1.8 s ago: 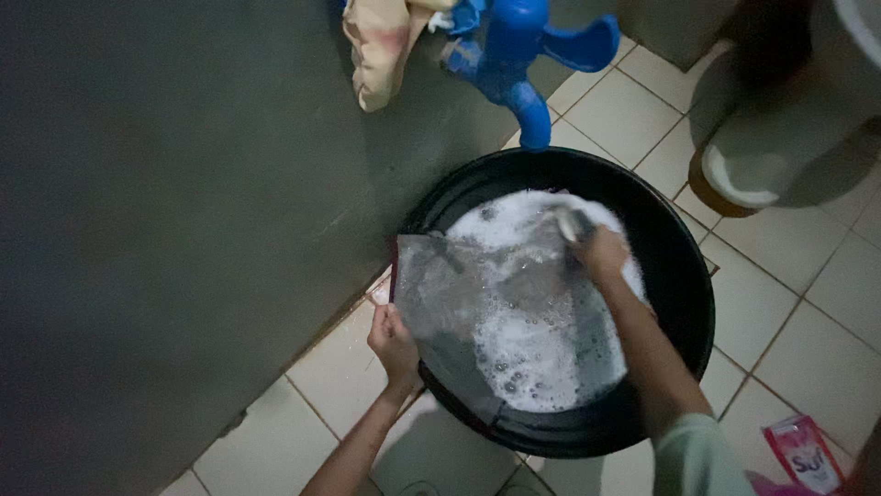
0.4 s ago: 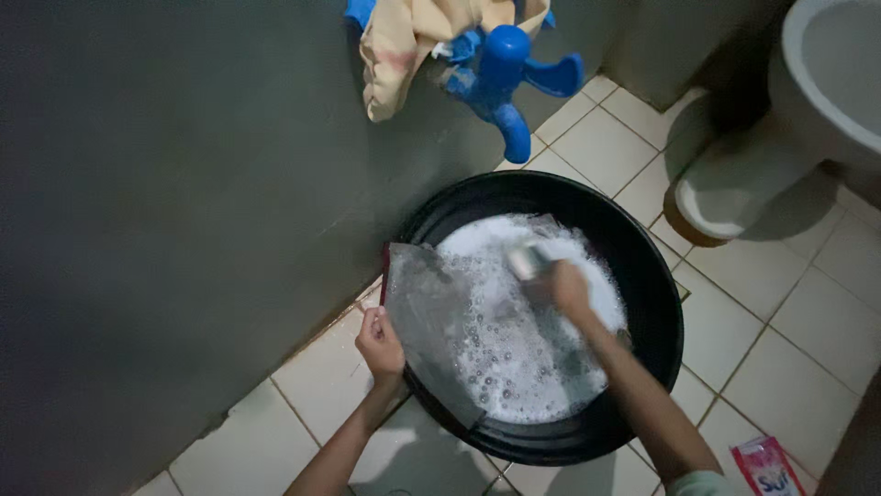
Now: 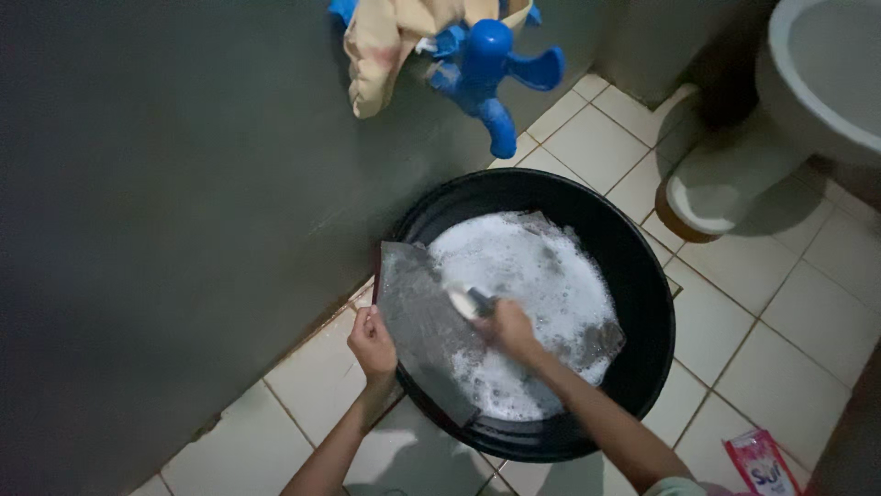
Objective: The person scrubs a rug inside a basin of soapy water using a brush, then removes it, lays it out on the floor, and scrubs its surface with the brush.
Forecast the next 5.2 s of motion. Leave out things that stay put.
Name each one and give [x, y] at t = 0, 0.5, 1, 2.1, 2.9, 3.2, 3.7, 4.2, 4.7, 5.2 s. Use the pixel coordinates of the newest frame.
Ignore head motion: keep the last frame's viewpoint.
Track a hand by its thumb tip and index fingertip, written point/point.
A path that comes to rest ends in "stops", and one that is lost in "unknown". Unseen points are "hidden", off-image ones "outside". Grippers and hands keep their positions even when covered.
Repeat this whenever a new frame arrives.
white scrub brush with grey handle: [471, 304] [567, 263] [422, 272] [530, 255] [564, 272] [458, 337] [577, 293] [472, 367] [583, 322] [612, 316]
right hand: [472, 324]/[488, 310] [567, 284]/[586, 280] [411, 290]/[424, 285] [528, 272]/[544, 270] [556, 291]/[577, 284] [462, 354]/[472, 331] [573, 311]/[596, 305] [476, 391]/[495, 381] [601, 327]/[611, 324] [602, 331]/[622, 320]

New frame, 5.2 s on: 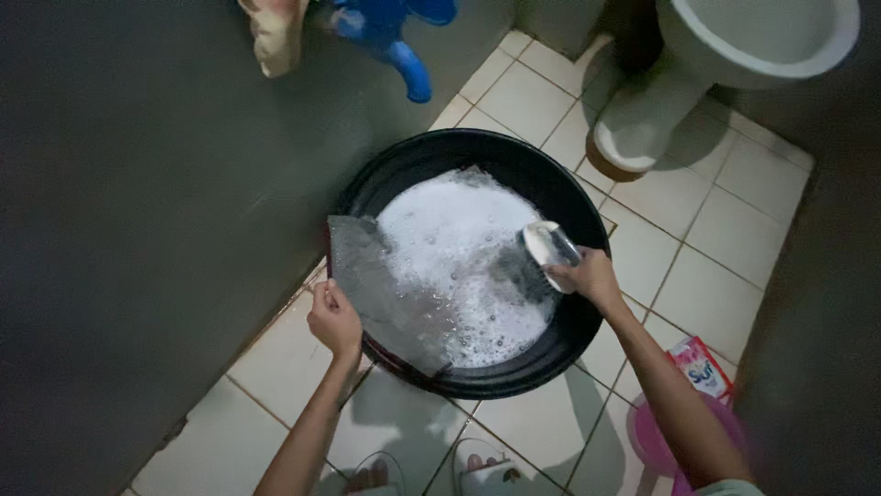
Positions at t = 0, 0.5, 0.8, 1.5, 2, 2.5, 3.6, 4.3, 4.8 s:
red patterned rug with grey backing: [392, 296] [404, 303] [430, 302] [457, 262] [446, 262] [442, 273] [456, 317] [454, 323] [474, 346]
white scrub brush with grey handle: [552, 254] [560, 288] [633, 300] [629, 351] stops
left hand: [332, 282]/[337, 294] [384, 273]/[381, 283] [435, 240]/[428, 245] [492, 208]/[483, 215] [440, 244]/[408, 242] [414, 264]/[409, 268] [450, 301]/[434, 295] [438, 314]/[436, 300] [450, 320]/[432, 333]
right hand: [545, 269]/[564, 258] [555, 298]/[569, 290] [633, 306]/[630, 301] [621, 353]/[623, 356] [640, 339]/[680, 337] [484, 287]/[514, 256] [491, 309]/[491, 295] [493, 322]/[489, 318] [506, 327]/[502, 337]

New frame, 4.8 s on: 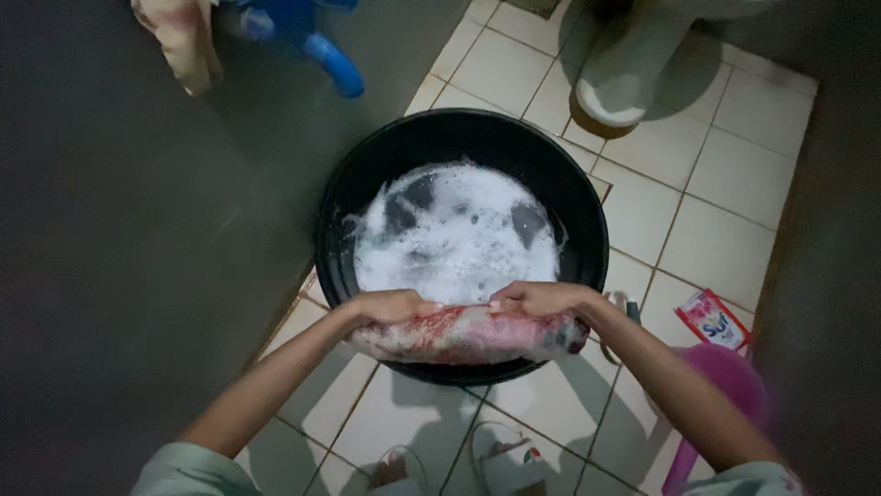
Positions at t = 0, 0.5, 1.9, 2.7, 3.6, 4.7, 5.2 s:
red patterned rug with grey backing: [465, 333] [454, 345] [457, 328] [452, 329] [483, 290] [454, 274] [483, 262]
left hand: [438, 310]/[424, 325] [440, 331]/[432, 336] [423, 299]/[394, 279] [443, 321]/[446, 314] [418, 266]/[394, 281] [425, 195]/[439, 198] [499, 244]/[502, 208]
right hand: [493, 310]/[491, 321] [475, 382]/[482, 329] [488, 346]/[487, 335] [519, 352]/[499, 290] [534, 305]/[520, 296] [502, 314]/[495, 320] [487, 279]/[442, 289]

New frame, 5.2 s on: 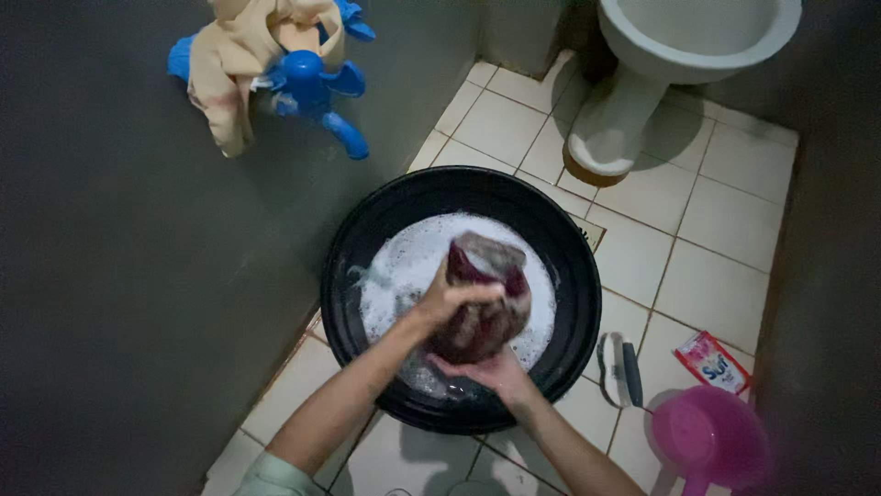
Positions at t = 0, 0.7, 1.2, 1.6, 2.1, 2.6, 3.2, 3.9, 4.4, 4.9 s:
red patterned rug with grey backing: [482, 303] [457, 337] [463, 333] [475, 326] [484, 341] [489, 334] [536, 284] [615, 291] [759, 300] [684, 297]
left hand: [494, 286]/[497, 253] [409, 319]/[432, 302] [377, 277]/[401, 273] [419, 274]/[440, 281] [456, 304]/[463, 318] [463, 305]/[466, 298] [410, 321]/[427, 337] [506, 278]/[506, 280] [671, 269]/[667, 251] [645, 279]/[649, 270]
right hand: [487, 320]/[445, 329] [481, 325]/[453, 325] [535, 298]/[519, 293] [531, 299]/[506, 303] [495, 308]/[482, 314] [504, 314]/[496, 320] [607, 236]/[589, 230] [768, 258]/[730, 244] outside [812, 260]/[782, 257]

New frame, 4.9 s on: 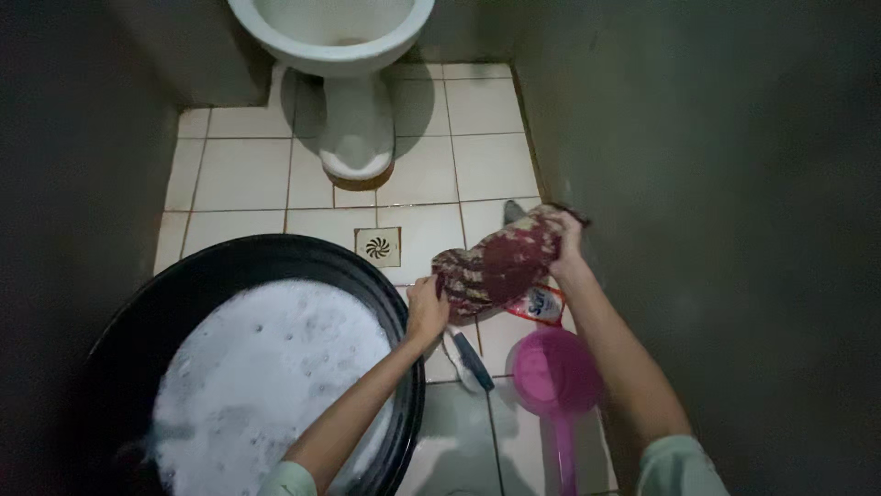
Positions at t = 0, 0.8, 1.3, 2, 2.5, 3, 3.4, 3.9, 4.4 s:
red patterned rug with grey backing: [502, 262] [481, 274] [494, 260] [494, 260] [494, 260] [494, 260] [494, 260] [478, 256] [415, 295]
round black basin: [255, 386] [255, 386] [255, 386] [267, 371] [268, 274] [263, 253] [264, 247] [261, 232] [255, 248]
left hand: [443, 287]/[443, 275] [437, 302]/[434, 292] [224, 475]/[203, 458] outside/[129, 494] [180, 382]/[180, 388] [165, 353]/[158, 337] [163, 351]/[150, 337] [157, 326]/[131, 336] [366, 381]/[340, 330]
right hand: [554, 205]/[536, 210] [506, 235]/[541, 216] [398, 366]/[421, 329] [407, 333]/[413, 310] [382, 249]/[387, 235] [377, 236]/[385, 221] [366, 237]/[381, 228] [416, 303]/[421, 296] [387, 316]/[367, 300]

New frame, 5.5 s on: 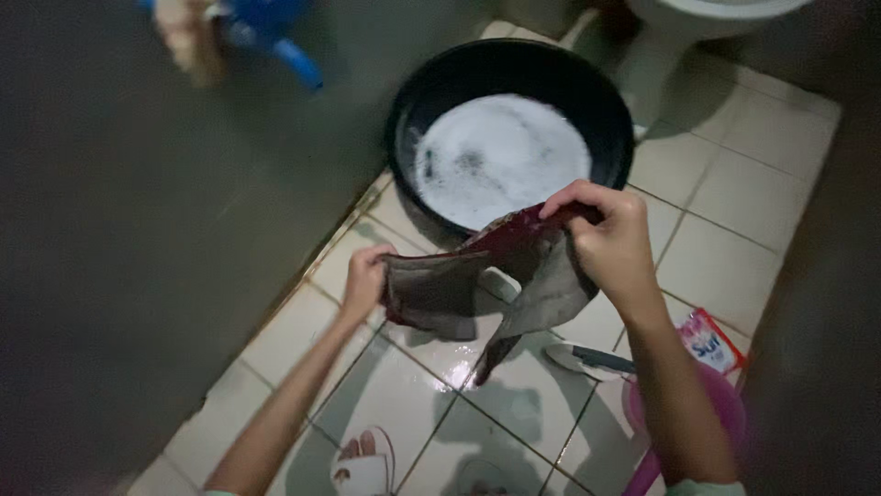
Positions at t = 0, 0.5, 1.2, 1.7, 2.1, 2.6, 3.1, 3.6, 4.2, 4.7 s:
red patterned rug with grey backing: [502, 269] [433, 279] [422, 257] [422, 330] [429, 341] [421, 336] [421, 336] [417, 330] stops
white scrub brush with grey handle: [589, 361] [589, 361] [589, 361] [589, 361] [589, 361] [595, 346] [554, 331] [408, 340] [396, 288] [403, 301]
left hand: [380, 262]/[388, 266] [341, 331]/[335, 302] [272, 264]/[281, 237] [331, 406]/[343, 393] [332, 357]/[323, 345] [317, 319]/[320, 328] [324, 319]/[305, 304] [353, 353]/[335, 323] stops
right hand: [575, 222]/[547, 212] [489, 224]/[461, 223] [538, 246]/[521, 234] [495, 391]/[485, 383] [545, 375]/[537, 346] [576, 358]/[591, 336] [522, 333]/[539, 320] [385, 359]/[398, 327] [375, 303]/[388, 289] [383, 320]/[396, 300]

